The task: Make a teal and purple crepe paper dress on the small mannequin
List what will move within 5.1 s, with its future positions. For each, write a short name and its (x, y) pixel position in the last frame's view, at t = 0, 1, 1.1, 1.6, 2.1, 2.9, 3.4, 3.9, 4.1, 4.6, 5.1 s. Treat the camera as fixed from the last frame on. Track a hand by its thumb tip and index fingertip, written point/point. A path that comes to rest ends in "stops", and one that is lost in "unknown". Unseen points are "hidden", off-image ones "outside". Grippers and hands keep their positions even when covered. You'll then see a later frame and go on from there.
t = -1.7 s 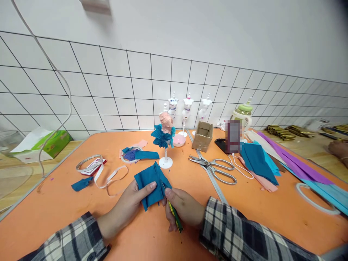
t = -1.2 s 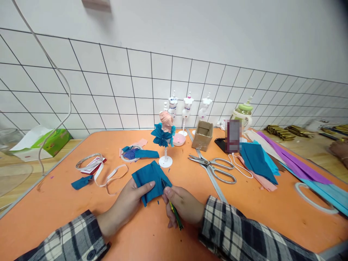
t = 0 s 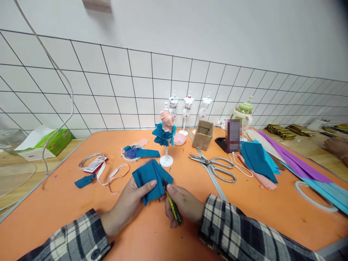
pleated teal crepe paper strip: (148, 187) (150, 188) (150, 187) (149, 188) (148, 189) (146, 191) (146, 195) (149, 196) stops
yellow and green thread snips: (172, 203) (171, 204) (171, 201) (173, 200) (173, 210) (172, 214) (172, 206) (171, 201) (170, 200) (170, 194) (169, 192)
left hand: (158, 181)/(159, 184) (159, 184)/(159, 184) (157, 180)/(158, 181) (156, 177)/(157, 177) unknown
right hand: (167, 183)/(160, 200) (165, 185)/(160, 200) (167, 183)/(162, 198) (168, 180)/(159, 193) (162, 193)/(161, 206) (162, 194)/(160, 209) (163, 190)/(161, 205) (163, 189)/(169, 207) (164, 188)/(167, 206) stops

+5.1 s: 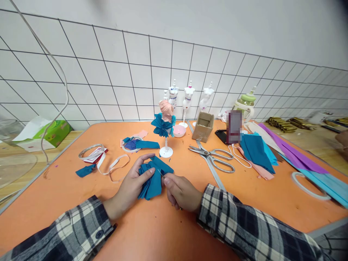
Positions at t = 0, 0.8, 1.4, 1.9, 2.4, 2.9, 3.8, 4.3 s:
small teal crepe paper piece: (160, 165) (160, 166) (162, 165) (162, 167) (157, 169) (160, 169) (158, 185) (163, 177)
pleated teal crepe paper strip: (151, 184) (150, 186) (153, 190) (154, 191) (124, 153) (119, 150) stops
yellow and green thread snips: (168, 181) (168, 183) (169, 186) (170, 184) (178, 168) (184, 164) hidden hidden
left hand: (156, 168)/(153, 156) (158, 171)/(152, 153) (161, 175)/(154, 154) (163, 177)/(156, 156) (131, 152)/(129, 142) (155, 177)/(157, 168) (159, 178)/(161, 181) (162, 179)/(163, 178)
right hand: (163, 178)/(167, 192) (163, 179)/(165, 190) (164, 177)/(168, 192) (163, 177)/(166, 189) (176, 165)/(171, 171) (180, 168)/(184, 161) (170, 176)/(170, 168) (169, 176)/(170, 175)

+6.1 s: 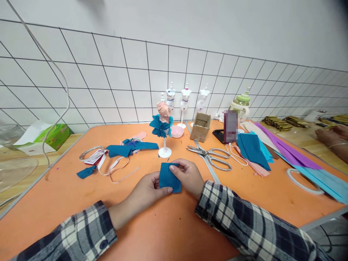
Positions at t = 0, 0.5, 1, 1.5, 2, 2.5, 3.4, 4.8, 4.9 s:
small teal crepe paper piece: (170, 178) (144, 155) (143, 155) (146, 158) (147, 158) (148, 159) (150, 160) (154, 161) (154, 161)
yellow and green thread snips: hidden (182, 167) (181, 168) (170, 170) stops
left hand: (174, 187)/(174, 179) (152, 164)/(152, 160) (151, 163)/(150, 160) (154, 163)/(154, 160) (155, 164)/(157, 163) (156, 166)/(158, 164) (156, 166)/(159, 165) (160, 169)/(163, 168) (159, 169)/(163, 168)
right hand: (169, 167)/(168, 167) (181, 166)/(185, 163) (179, 168)/(182, 168) (166, 172)/(168, 171) stops

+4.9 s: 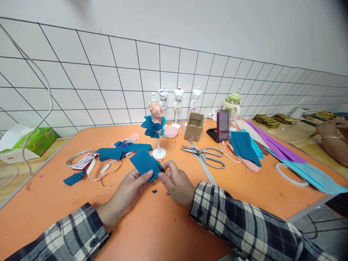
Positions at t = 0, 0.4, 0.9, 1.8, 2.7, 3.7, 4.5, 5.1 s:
small teal crepe paper piece: (146, 164) (146, 164) (148, 165) (141, 165) (158, 175) (157, 165) (157, 170) (156, 168)
yellow and green thread snips: (164, 173) (164, 170) (164, 171) (168, 170) (177, 161) (174, 167) (179, 164) (175, 163)
left hand: (153, 172)/(157, 170) (153, 171)/(158, 168) (156, 174)/(160, 170) (140, 172)/(148, 168) (153, 171)/(160, 173) (146, 165)/(143, 153) (158, 186)/(158, 180) (156, 184)/(157, 185)
right hand: (159, 175)/(163, 173) (160, 174)/(162, 173) (160, 174)/(163, 173) (162, 171)/(166, 166) (166, 168)/(170, 160) (167, 170)/(169, 163) (176, 167)/(177, 161) (166, 179)/(163, 180)

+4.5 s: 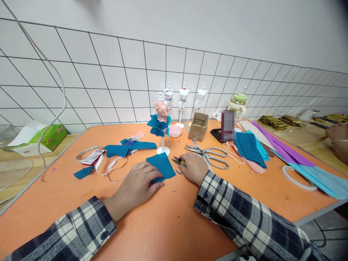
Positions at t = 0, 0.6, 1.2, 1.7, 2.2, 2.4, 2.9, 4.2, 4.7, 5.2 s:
small teal crepe paper piece: (162, 167) (160, 165) (161, 166) (161, 168) (162, 170) (162, 171) (164, 172) (164, 177) stops
left hand: (162, 183)/(162, 177) (160, 181)/(161, 182) (160, 180)/(160, 182) (159, 179)/(159, 182) (158, 179)/(159, 181) (158, 179)/(158, 182) (158, 179)/(158, 182) (159, 178)/(156, 180) (157, 178)/(161, 175) (161, 179)/(162, 180)
right hand: (180, 166)/(180, 160) (170, 177)/(166, 177) (170, 177)/(170, 179) (170, 177)/(170, 179) (170, 176)/(170, 178) (170, 176)/(171, 178) (170, 177)/(171, 178) (170, 176)/(171, 176) (170, 176)/(171, 177) (168, 178)/(169, 178)

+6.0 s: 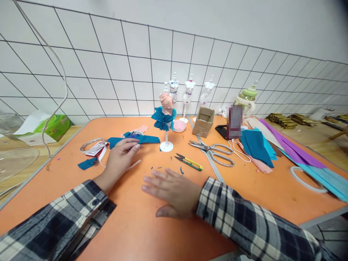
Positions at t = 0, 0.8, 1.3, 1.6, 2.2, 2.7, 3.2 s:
small teal crepe paper piece: (136, 146) (142, 146) (143, 146) (143, 146) (150, 147) (152, 147) (154, 149)
tiny teal paper scrap: (182, 171) (182, 171) (173, 180) (174, 186) hidden hidden hidden
left hand: (141, 145)/(144, 147) (144, 147)/(146, 150) (144, 147)/(146, 150) (144, 147)/(147, 149) (149, 148)/(151, 150) (150, 149)/(152, 152) (150, 150)/(152, 152)
right hand: (156, 211)/(147, 183) (190, 167)/(177, 166) (180, 183)/(171, 184) (176, 185)/(175, 187) (208, 116)/(204, 115) (210, 119)/(213, 119) (207, 128)/(204, 118)

